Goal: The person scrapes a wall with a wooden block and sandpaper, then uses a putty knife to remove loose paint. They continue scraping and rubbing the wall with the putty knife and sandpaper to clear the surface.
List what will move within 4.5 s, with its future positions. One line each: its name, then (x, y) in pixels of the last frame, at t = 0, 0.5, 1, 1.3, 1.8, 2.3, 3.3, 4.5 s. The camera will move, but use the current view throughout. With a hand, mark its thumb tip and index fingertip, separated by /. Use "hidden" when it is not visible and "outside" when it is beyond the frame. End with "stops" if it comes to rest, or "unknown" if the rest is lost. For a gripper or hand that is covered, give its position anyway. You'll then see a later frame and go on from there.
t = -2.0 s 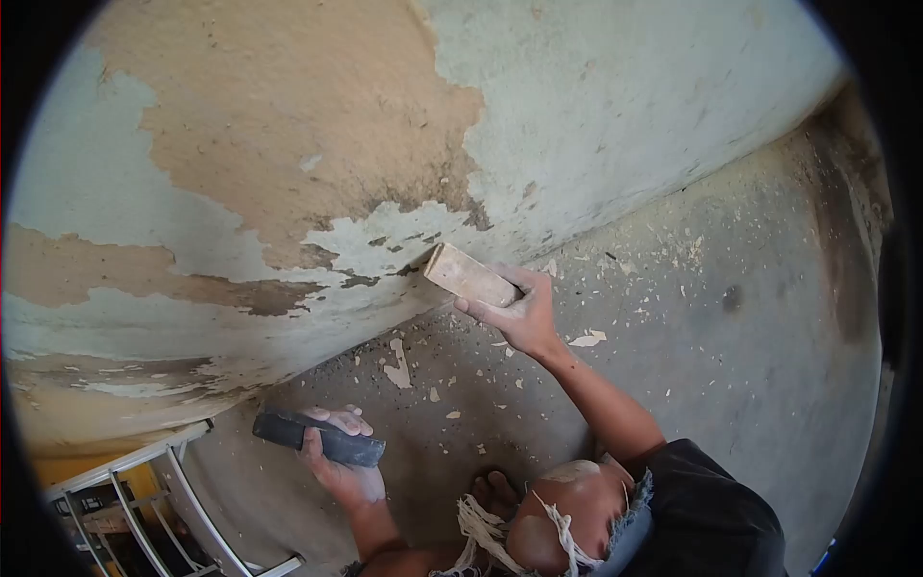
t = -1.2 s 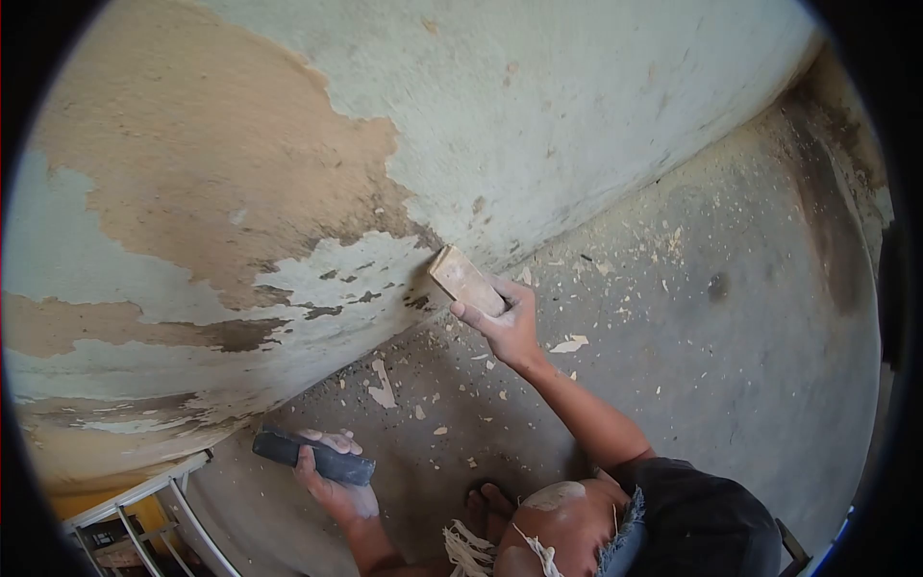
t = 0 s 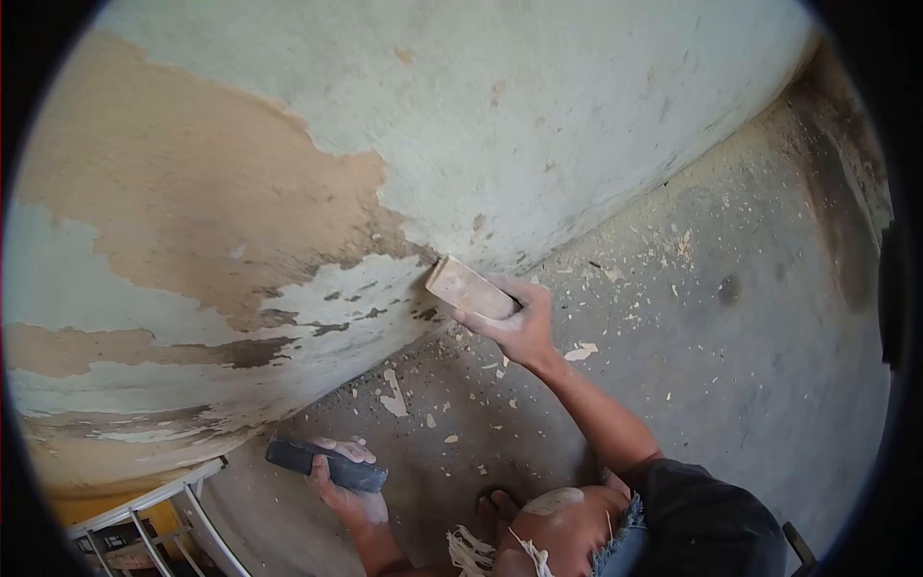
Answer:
wooden block: (473, 291) (474, 293) (458, 286) (503, 265) (433, 339) (459, 295) (471, 296) (523, 325)
left hand: (317, 456)/(329, 444) (315, 450)/(328, 438) (317, 452)/(331, 441) (312, 460)/(325, 447) (303, 471)/(315, 460) (304, 465)/(316, 453) (311, 464)/(323, 451) (304, 466)/(317, 455)
right hand: (464, 318)/(475, 290) (456, 315)/(468, 288) (446, 316)/(461, 294) (492, 298)/(502, 251) (459, 338)/(463, 311) (461, 312)/(468, 291) (470, 302)/(469, 297) (523, 331)/(519, 317)

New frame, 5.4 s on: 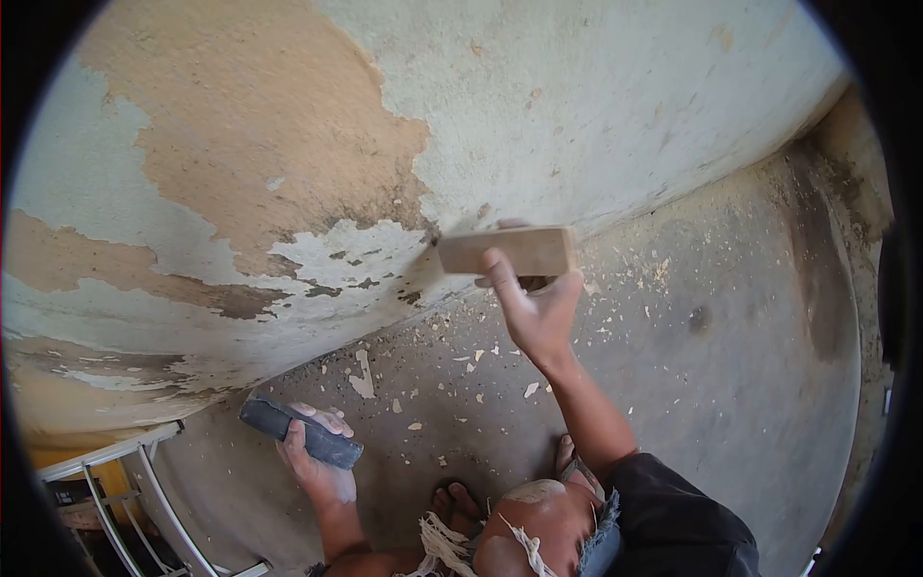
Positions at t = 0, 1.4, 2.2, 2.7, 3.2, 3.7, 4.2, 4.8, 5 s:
wooden block: (506, 251) (498, 227) (160, 298) hidden hidden hidden (103, 293) (78, 328) (136, 319)
folded dark sandpaper: (301, 431) (287, 438) (249, 464) (245, 465) stops
left hand: (291, 420)/(303, 410) (280, 430)/(294, 421) (242, 454)/(251, 444) (236, 456)/(244, 445) stops
right hand: (501, 249)/(512, 223) (499, 233)/(524, 184) (154, 309)/(159, 228) unknown

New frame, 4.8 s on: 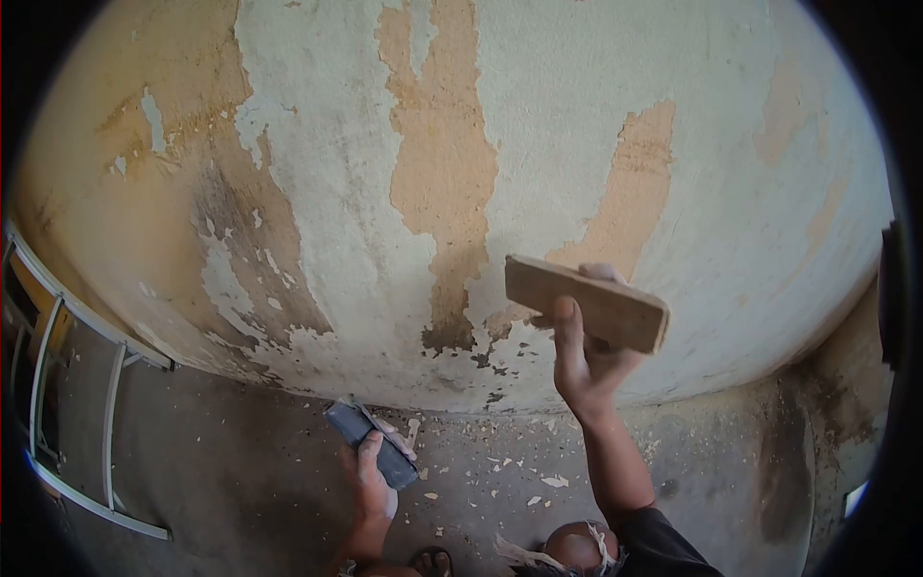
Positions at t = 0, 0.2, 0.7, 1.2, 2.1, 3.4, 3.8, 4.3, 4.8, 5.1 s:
wooden block: (586, 303) (555, 314) (515, 311) (518, 331) (497, 326) (492, 371) (510, 357) (530, 358) (542, 364) (535, 368)
folded dark sandpaper: (371, 443) (372, 443) (373, 443) (377, 444) (381, 443) (387, 443) (389, 442) (387, 440) (390, 441) (396, 443)
left hand: (372, 431)/(381, 428) (374, 433)/(382, 428) (375, 434)/(383, 429) (377, 433)/(385, 428) (382, 436)/(393, 434) (386, 430)/(400, 430) (388, 432)/(399, 432) (388, 432)/(400, 433) (388, 429)/(399, 430) (396, 434)/(407, 435)
right hand: (553, 302)/(575, 263) (505, 317)/(518, 283) (493, 320)/(505, 294) (490, 331)/(502, 310) (495, 339)/(505, 308) (480, 371)/(483, 349) (493, 364)/(503, 340) (505, 370)/(518, 337) (521, 366)/(533, 338) (503, 375)/(503, 356)

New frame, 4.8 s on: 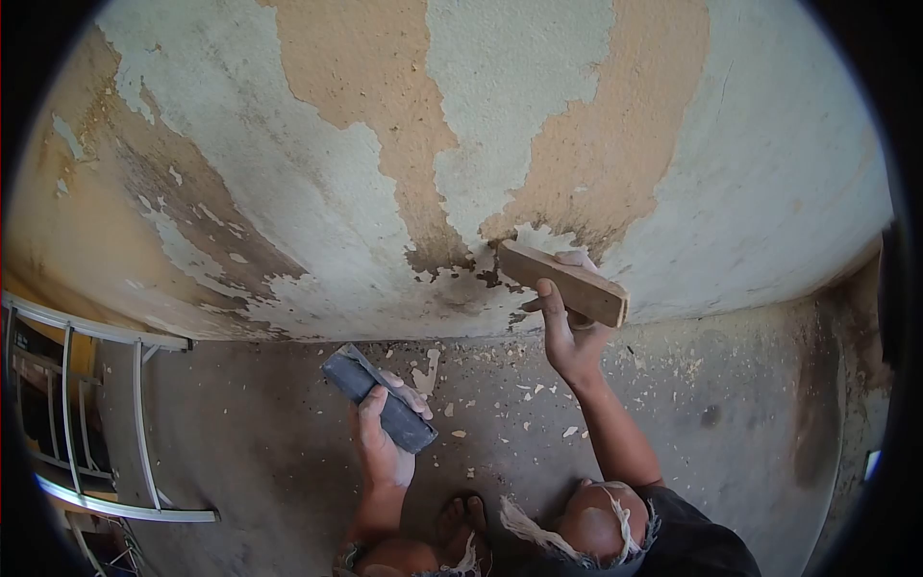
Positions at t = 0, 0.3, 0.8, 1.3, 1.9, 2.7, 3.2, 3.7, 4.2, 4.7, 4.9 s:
wooden block: (562, 283) (555, 287) (488, 313) (534, 293) (518, 306) (624, 268) (629, 234) (526, 343) (568, 409) (510, 339) (667, 308)
folded dark sandpaper: (379, 400) (386, 402) (386, 396) (399, 396) (397, 395) (392, 399) (384, 399) (390, 394) (452, 370) (463, 396) (558, 377)
left hand: (374, 386)/(391, 383) (383, 391)/(400, 388) (379, 384)/(396, 381) (396, 384)/(413, 383) (394, 386)/(409, 385) (390, 386)/(406, 385) (380, 385)/(397, 383) (393, 380)/(407, 378) (455, 350)/(461, 352) (479, 379)/(459, 358) (584, 370)/(545, 317)
right hand: (534, 287)/(547, 248) (514, 300)/(510, 275) (485, 316)/(479, 296) (512, 300)/(518, 274) (504, 310)/(511, 285) (600, 266)/(613, 240) (578, 233)/(596, 209) (518, 345)/(509, 321) (551, 406)/(560, 388) (515, 363)/(523, 344) (675, 332)/(651, 315)

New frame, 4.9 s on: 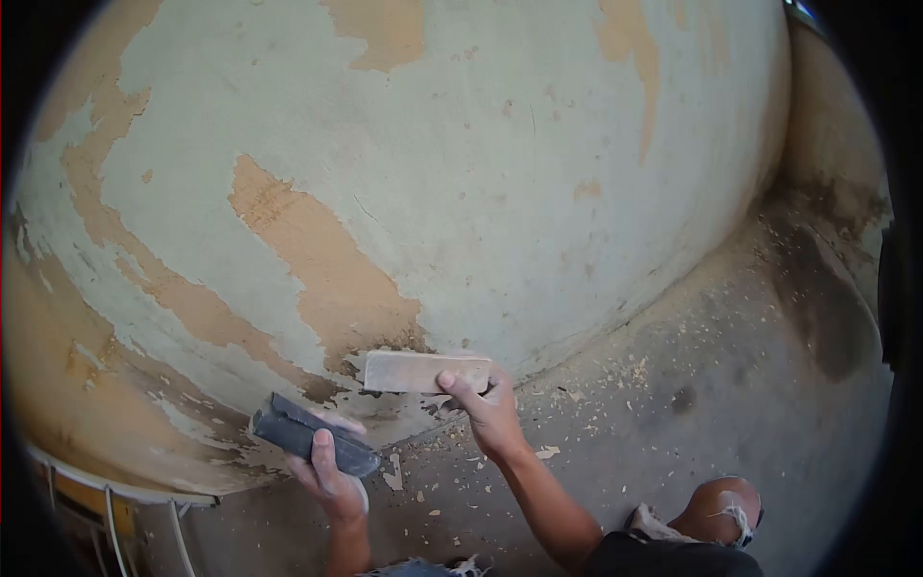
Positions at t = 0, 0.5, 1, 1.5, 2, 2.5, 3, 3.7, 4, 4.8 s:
wooden block: (427, 374) (561, 257) (541, 377) (471, 386) (504, 326) (500, 328) (502, 320) (551, 316) (553, 319) (496, 370)
folded dark sandpaper: (316, 437) (461, 332) (457, 319) (435, 324) (443, 300) (441, 328) (452, 325) (501, 302) (494, 303) (477, 344)
left hand: (317, 431)/(308, 411) (472, 329)/(433, 298) (457, 328)/(436, 274) (456, 344)/(414, 293) (455, 320)/(420, 288) (431, 333)/(405, 296) (447, 331)/(404, 303) (505, 295)/(484, 291) (492, 295)/(486, 288) (465, 389)/(475, 318)
right hand: (427, 390)/(428, 381) (571, 274)/(540, 277) (561, 396)/(521, 383) (497, 396)/(458, 371) (523, 344)/(496, 307) (517, 332)/(511, 312) (520, 333)/(508, 328) (572, 318)/(554, 294) (571, 345)/(542, 299) (553, 401)/(454, 366)

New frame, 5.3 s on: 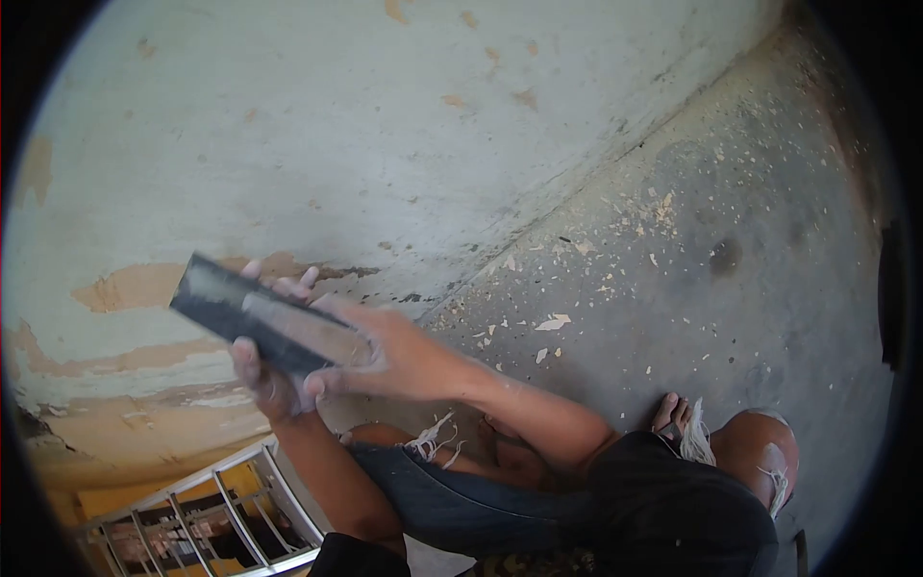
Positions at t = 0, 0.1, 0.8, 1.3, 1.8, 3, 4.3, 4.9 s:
wooden block: (306, 327) (327, 303) (321, 293) (318, 311) (326, 318) (356, 280) (316, 301) (331, 290)
folded dark sandpaper: (260, 313) (284, 295) (273, 293) (273, 294) (270, 308) (298, 275) (278, 318) (283, 311)
left hand: (240, 347)/(251, 262) (278, 290)/(282, 264) (251, 299)/(268, 235) (230, 301)/(260, 248) (235, 309)/(263, 258) (288, 278)/(291, 276) (213, 342)/(266, 263) (245, 289)/(266, 237)
right hand: (315, 394)/(310, 311) (333, 360)/(340, 280) (343, 307)/(366, 327) (326, 357)/(331, 298) (334, 355)/(327, 297) (366, 317)/(367, 277) (351, 319)/(323, 291) (358, 324)/(318, 311)

